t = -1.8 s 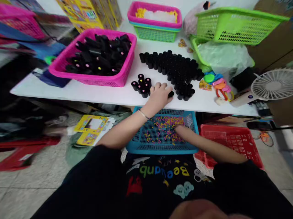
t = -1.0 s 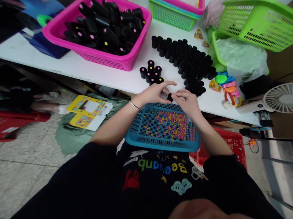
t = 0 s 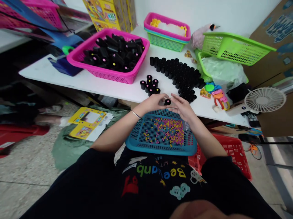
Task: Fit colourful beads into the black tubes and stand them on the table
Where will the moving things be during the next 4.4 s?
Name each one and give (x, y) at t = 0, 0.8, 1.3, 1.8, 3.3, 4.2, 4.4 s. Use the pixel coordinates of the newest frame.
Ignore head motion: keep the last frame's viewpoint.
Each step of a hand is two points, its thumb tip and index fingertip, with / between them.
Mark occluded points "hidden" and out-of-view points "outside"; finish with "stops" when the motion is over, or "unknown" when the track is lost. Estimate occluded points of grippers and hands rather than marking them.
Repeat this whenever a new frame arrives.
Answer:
black tube: (167, 102) (161, 92) stops
black tube: hidden (183, 98) (178, 99) (170, 101) (157, 88) (156, 91) (156, 91)
left hand: (166, 107)/(169, 99) (184, 101)/(183, 97) (180, 103)/(179, 94) (170, 107)/(170, 94) (160, 97)/(164, 89) (172, 109)/(176, 103) (173, 109)/(176, 102)
right hand: (169, 98)/(168, 95) (176, 131)/(179, 133) (177, 108)/(175, 107) (172, 102)/(170, 102) (177, 135)/(176, 135) unknown

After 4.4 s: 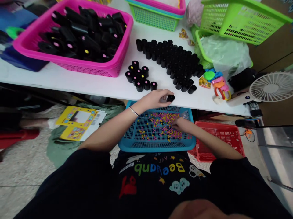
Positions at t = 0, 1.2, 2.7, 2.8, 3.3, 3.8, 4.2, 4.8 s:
black tube: (170, 98) (171, 98) (171, 99) (171, 97) (153, 92) (133, 87) stops
black tube: hidden hidden hidden hidden hidden (176, 90) (170, 98) (169, 98)
left hand: (169, 103)/(173, 95) (170, 104)/(173, 86) (167, 104)/(173, 88) (168, 103)/(173, 90) (157, 90)/(158, 79) (176, 94)/(177, 89) (170, 104)/(171, 93) (170, 103)/(172, 93)

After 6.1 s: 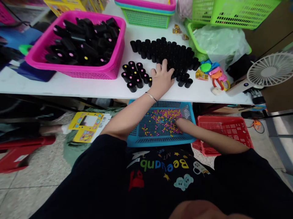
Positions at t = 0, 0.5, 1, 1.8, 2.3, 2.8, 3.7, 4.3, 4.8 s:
black tube: (172, 76) (168, 94) (167, 91) (166, 93) (159, 86) (152, 79) stops
black tube: hidden hidden hidden hidden hidden (178, 85) (169, 92) (169, 93) (156, 84)
left hand: (175, 81)/(175, 71) (169, 98)/(173, 89) (172, 98)/(171, 89) (171, 99)/(172, 92) (168, 91)/(168, 76) (176, 91)/(181, 86) (172, 97)/(173, 85) (170, 98)/(172, 90) (161, 91)/(162, 77)
right hand: (179, 125)/(177, 128) (172, 111)/(169, 113) (170, 92)/(170, 93) (171, 91)/(171, 88) unknown

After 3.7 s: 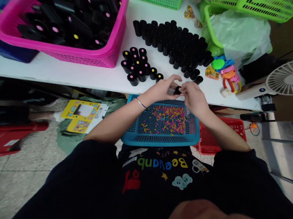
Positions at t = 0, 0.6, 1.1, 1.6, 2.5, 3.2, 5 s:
black tube: (177, 91) (176, 92) (162, 80) (158, 78) stops
black tube: hidden hidden hidden (192, 86) (178, 89) (177, 89) (163, 81)
left hand: (178, 96)/(181, 82) (175, 96)/(179, 87) (166, 87)/(169, 71) (189, 91)/(193, 84) (179, 95)/(178, 86) (179, 95)/(178, 86) (190, 93)/(190, 88)
right hand: (186, 95)/(180, 92) (187, 92)/(185, 85) (175, 115)/(173, 117) (175, 111)/(173, 116) (184, 93)/(179, 95) (184, 91)/(176, 90) unknown

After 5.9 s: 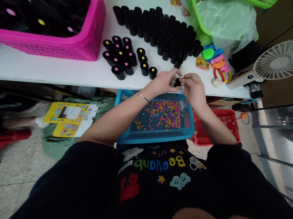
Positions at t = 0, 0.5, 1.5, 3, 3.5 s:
black tube: (177, 82) (178, 83) (161, 70) (155, 64) (155, 64)
left hand: (176, 88)/(180, 77) (175, 88)/(179, 80) (166, 81)/(163, 58) (178, 88)/(178, 79) (177, 88)/(183, 74)
right hand: (183, 82)/(176, 80) (177, 84)/(173, 84) (170, 114)/(170, 114) (180, 79)/(179, 76) (180, 79)/(179, 75)

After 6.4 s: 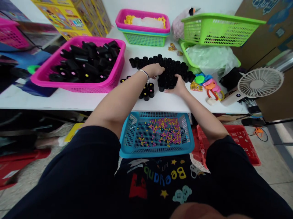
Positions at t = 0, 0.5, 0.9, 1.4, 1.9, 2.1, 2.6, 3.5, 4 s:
bunch of black tubes: (168, 80) (167, 84) (179, 93) (183, 95) stops
black tube: hidden hidden hidden hidden (165, 104) (162, 104) (162, 103) (163, 104) (154, 95)
left hand: (167, 70)/(163, 73) (171, 72)/(170, 75) (184, 82)/(182, 84) (175, 88)/(172, 81) (167, 109)/(166, 104) (165, 109)/(163, 103) (165, 108)/(163, 100) (165, 111)/(164, 96) (156, 101)/(156, 94)
right hand: (162, 90)/(172, 75) (164, 94)/(175, 74) (173, 104)/(184, 82) (182, 109)/(185, 100) unknown

